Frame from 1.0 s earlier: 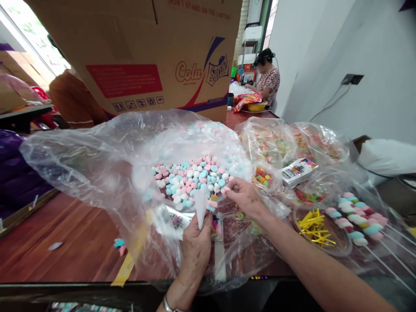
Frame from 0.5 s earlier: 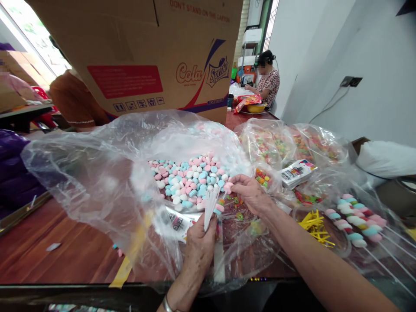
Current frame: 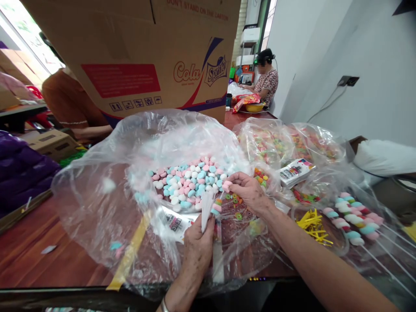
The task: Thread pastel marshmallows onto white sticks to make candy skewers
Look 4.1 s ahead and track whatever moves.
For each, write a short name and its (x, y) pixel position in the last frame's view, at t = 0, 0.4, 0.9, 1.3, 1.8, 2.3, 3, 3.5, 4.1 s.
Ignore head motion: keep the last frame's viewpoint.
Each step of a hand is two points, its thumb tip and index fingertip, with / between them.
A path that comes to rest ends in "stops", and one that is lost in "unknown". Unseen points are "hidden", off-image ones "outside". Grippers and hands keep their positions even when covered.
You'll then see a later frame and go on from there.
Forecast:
bunch of white sticks: (206, 209) (207, 209) (206, 208) (201, 207) (202, 207) (203, 208) (209, 208) (216, 210) (212, 210)
pink marshmallow: (227, 185) (223, 189) (220, 193) (214, 202) (216, 202) (217, 202) (222, 200) (229, 203) (225, 202)
small gummy ring candy: hidden hidden hidden hidden hidden hidden (238, 199) (234, 190) (227, 196)
left hand: (212, 218)/(214, 216) (212, 218)/(215, 215) (211, 218)/(214, 214) (209, 217)/(211, 212) (213, 216)/(215, 221) (213, 216)/(215, 221) (215, 219)/(218, 221) (218, 221)/(223, 216) (217, 221)/(221, 220)
right hand: (226, 186)/(228, 183) (224, 189)/(224, 187) (220, 194)/(217, 193) (217, 203)/(209, 201) unknown

